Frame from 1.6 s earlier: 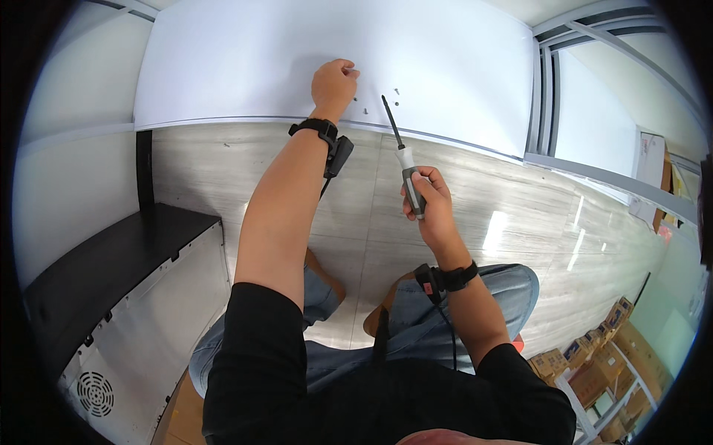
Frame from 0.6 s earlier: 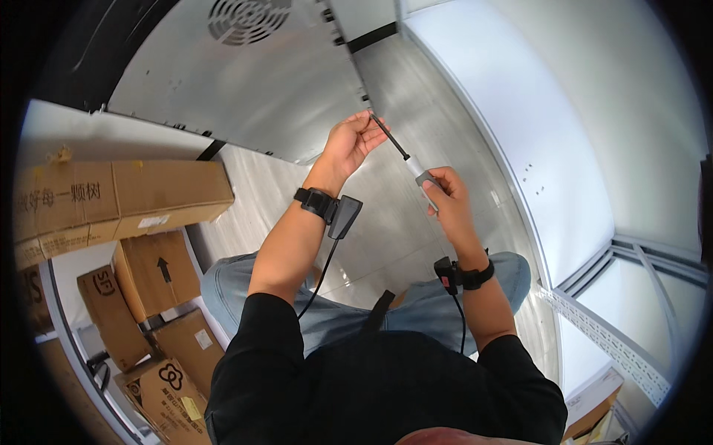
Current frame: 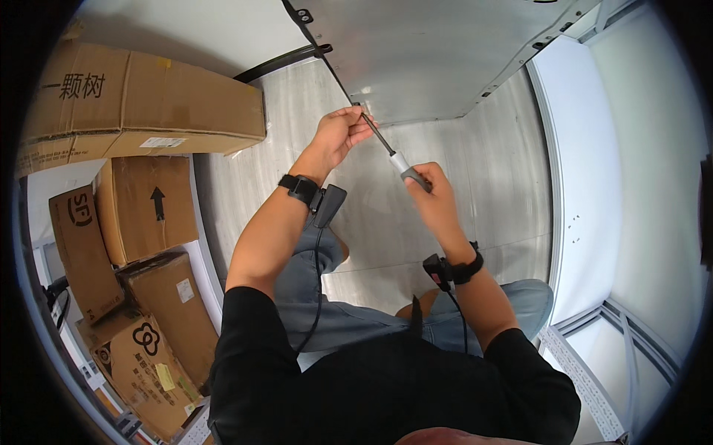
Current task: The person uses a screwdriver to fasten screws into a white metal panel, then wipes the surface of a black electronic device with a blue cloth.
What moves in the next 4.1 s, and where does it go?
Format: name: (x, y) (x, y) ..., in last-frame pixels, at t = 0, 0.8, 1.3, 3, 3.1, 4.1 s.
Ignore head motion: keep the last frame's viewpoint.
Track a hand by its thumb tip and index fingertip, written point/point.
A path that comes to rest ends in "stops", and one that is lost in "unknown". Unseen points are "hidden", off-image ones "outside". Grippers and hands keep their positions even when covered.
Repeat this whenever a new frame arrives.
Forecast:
gray and white screwdriver: (398, 160) (360, 157) stops
small dark screw: (362, 113) (354, 102) (350, 102) (351, 99) stops
left hand: (356, 109)/(366, 110) (349, 101)/(357, 100) (346, 96)/(352, 101) (356, 104)/(357, 103) (355, 104)/(356, 103) (347, 96)/(358, 97)
right hand: (409, 180)/(413, 174) (363, 170)/(363, 170) (364, 166)/(356, 168) (364, 165)/(355, 178) (363, 166)/(356, 177) (372, 162)/(357, 177)

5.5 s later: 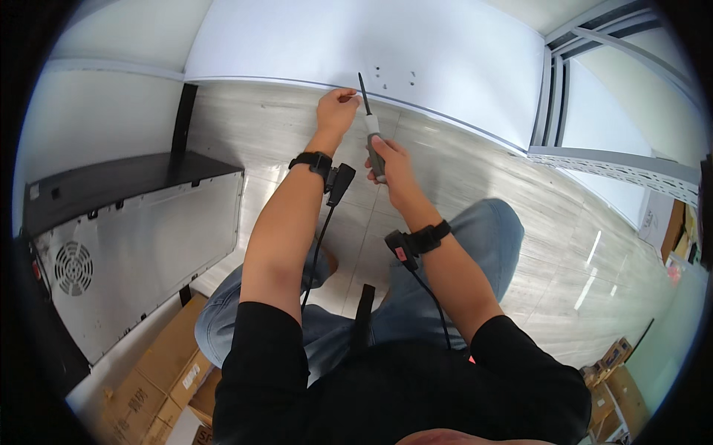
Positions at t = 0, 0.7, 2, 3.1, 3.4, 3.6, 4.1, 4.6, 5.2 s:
gray and white screwdriver: (372, 127) (397, 129) (264, 247) (243, 273) stops
small dark screw: (378, 68) (371, 69) (230, 245) (211, 267) (211, 267) (209, 266) stops
left hand: (359, 96)/(354, 91) (371, 68)/(372, 70) (233, 237)/(237, 233) (214, 261)/(216, 255) stops
right hand: (376, 135)/(368, 149) (401, 141)/(394, 149) (273, 253)/(282, 248) (253, 281)/(257, 277) (252, 282)/(258, 274) (250, 283)/(256, 275) (249, 283)/(257, 274) (250, 277)/(257, 273) (249, 275)/(257, 274)

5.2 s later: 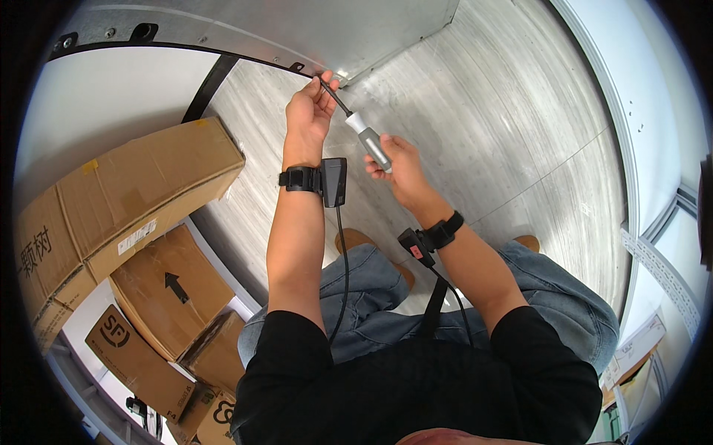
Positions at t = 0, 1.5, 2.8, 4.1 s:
gray and white screwdriver: (355, 123) (388, 116) (592, 130) (436, 111)
small dark screw: (631, 102) (631, 102) (625, 97) (401, 80)
left hand: (314, 80)/(322, 75) (334, 80)/(334, 75) (593, 89)/(593, 86) (384, 79)/(389, 82)
right hand: (378, 134)/(374, 142) (409, 125)/(394, 126) (590, 148)/(591, 137) (452, 129)/(446, 118)

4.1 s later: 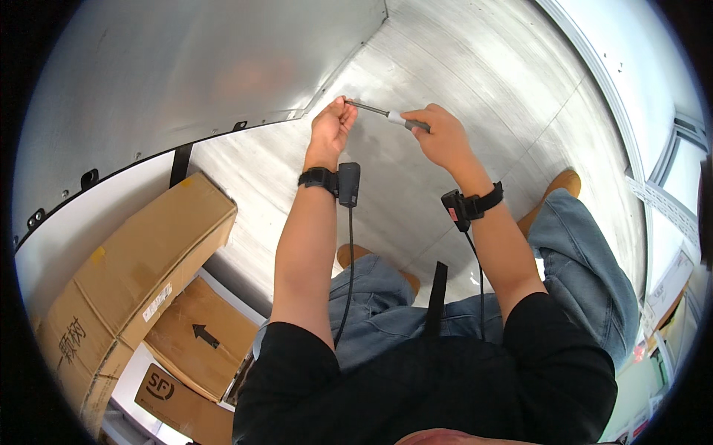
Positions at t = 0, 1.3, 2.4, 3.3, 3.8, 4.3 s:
gray and white screwdriver: (393, 116) (343, 147) (338, 144) stops
small dark screw: (345, 100) (301, 123) (297, 119) stops
left hand: (339, 98)/(345, 99) (303, 116)/(309, 114) (297, 114)/(303, 113) stops
right hand: (415, 128)/(406, 119) (353, 159)/(360, 150) (349, 162)/(358, 153) (351, 155)/(356, 158) (354, 153)/(355, 162) (358, 153)/(359, 166)

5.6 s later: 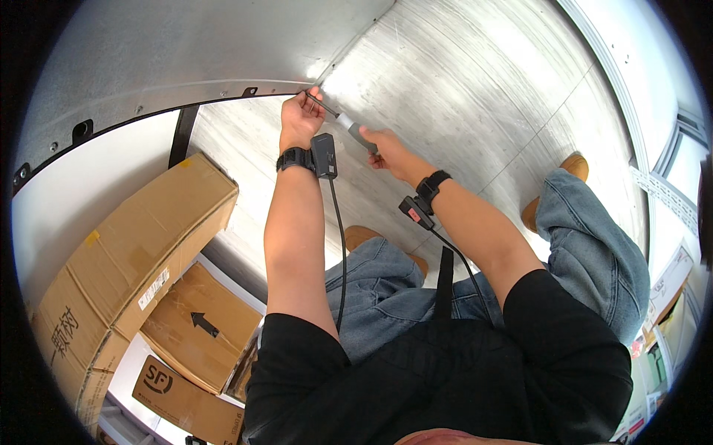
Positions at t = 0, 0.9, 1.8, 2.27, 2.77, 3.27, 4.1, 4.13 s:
gray and white screwdriver: (344, 121) (359, 124) (566, 89) (563, 85) (559, 91) (554, 86) (442, 90) (440, 91)
small dark screw: hidden hidden (563, 30) (547, 23) (547, 21) (535, 20) (395, 53) (393, 55)
left hand: (301, 94)/(311, 89) (315, 90)/(325, 89) (554, 35)/(547, 28) (549, 28)/(539, 21) (550, 26)/(545, 21) (538, 24)/(534, 24) (388, 48)/(396, 52) (386, 50)/(394, 54)
right hand: (365, 128)/(365, 146) (381, 133)/(375, 143) (563, 98)/(558, 103) (561, 96)/(557, 101) (557, 102)/(553, 107) (551, 98)/(548, 103) (453, 105)/(457, 105) (452, 106)/(456, 105)

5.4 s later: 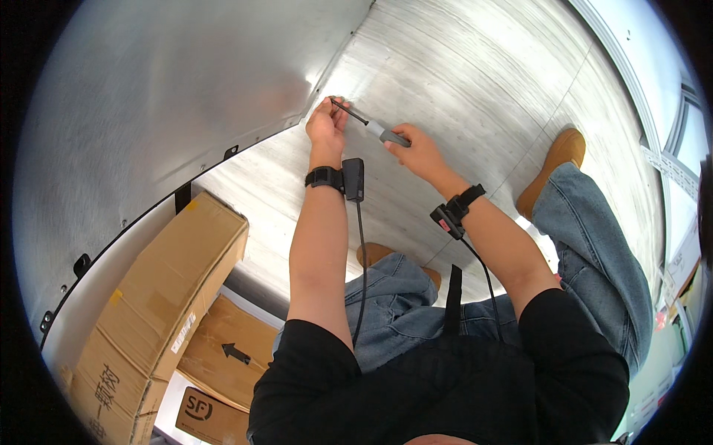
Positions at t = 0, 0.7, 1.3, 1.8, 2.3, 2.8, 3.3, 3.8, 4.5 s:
small dark screw: (331, 100) (321, 90) (322, 90) (323, 88) stops
right hand: (387, 144)/(393, 136) (384, 138)/(388, 130) (381, 136)/(385, 129) (382, 134)/(392, 124) (384, 132)/(395, 127) (389, 128)/(397, 127) stops

